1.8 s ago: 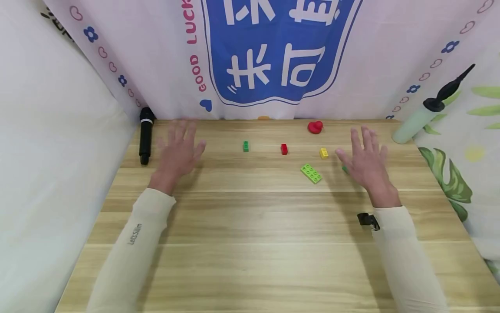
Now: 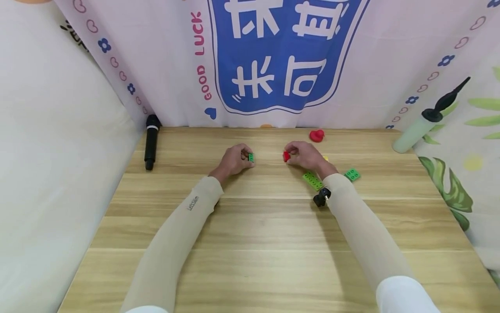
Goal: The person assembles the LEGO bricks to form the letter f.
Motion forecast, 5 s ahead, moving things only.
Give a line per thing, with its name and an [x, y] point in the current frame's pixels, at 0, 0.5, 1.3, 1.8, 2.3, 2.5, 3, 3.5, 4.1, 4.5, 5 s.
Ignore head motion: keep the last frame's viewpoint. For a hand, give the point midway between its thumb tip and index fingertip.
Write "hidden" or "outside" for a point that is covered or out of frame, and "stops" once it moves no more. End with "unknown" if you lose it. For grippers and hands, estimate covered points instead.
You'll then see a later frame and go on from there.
small red brick: [286, 156] [286, 156] [263, 151] [254, 155] stops
right hand: [279, 157] [279, 159] [256, 153] [248, 157] stops

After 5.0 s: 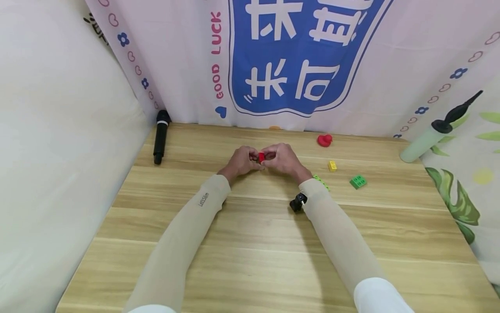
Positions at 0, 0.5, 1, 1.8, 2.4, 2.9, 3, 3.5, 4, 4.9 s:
long lime green plate: [321, 183] [321, 183] [321, 183] [321, 183] [316, 181] [316, 182] [315, 182] [306, 175] [274, 151] [262, 156]
right hand: [254, 159] [254, 160] [254, 161] [284, 156] [305, 182] [306, 183] [306, 183] [297, 174] [264, 153] [251, 157]

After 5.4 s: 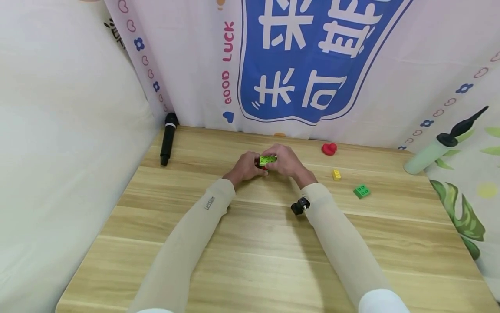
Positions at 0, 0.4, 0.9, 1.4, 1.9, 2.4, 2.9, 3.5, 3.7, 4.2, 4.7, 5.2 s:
small yellow brick: [337, 174] [337, 174] [337, 174] [337, 174] [337, 174] [335, 174] [334, 174] [332, 177] [331, 176] [303, 162] [267, 157] [266, 158]
right hand: [257, 161] [257, 162] [257, 162] [257, 162] [262, 162] [305, 162] [322, 174] [323, 179] [320, 178] [294, 163] [259, 158] [259, 159]

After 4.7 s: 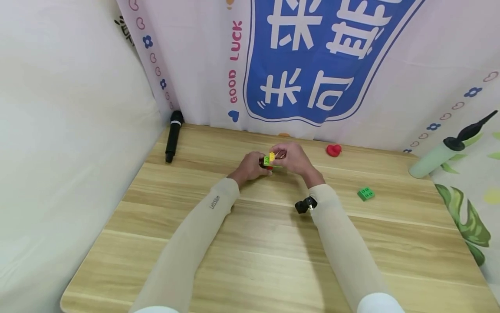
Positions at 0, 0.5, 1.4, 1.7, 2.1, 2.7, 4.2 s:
wide green brick: [366, 194] [366, 194] [366, 194] [366, 194] [366, 194] [364, 191] [284, 151]
right hand: [264, 158] [263, 159] [300, 166] [356, 185] [361, 195] [353, 193] [273, 152]

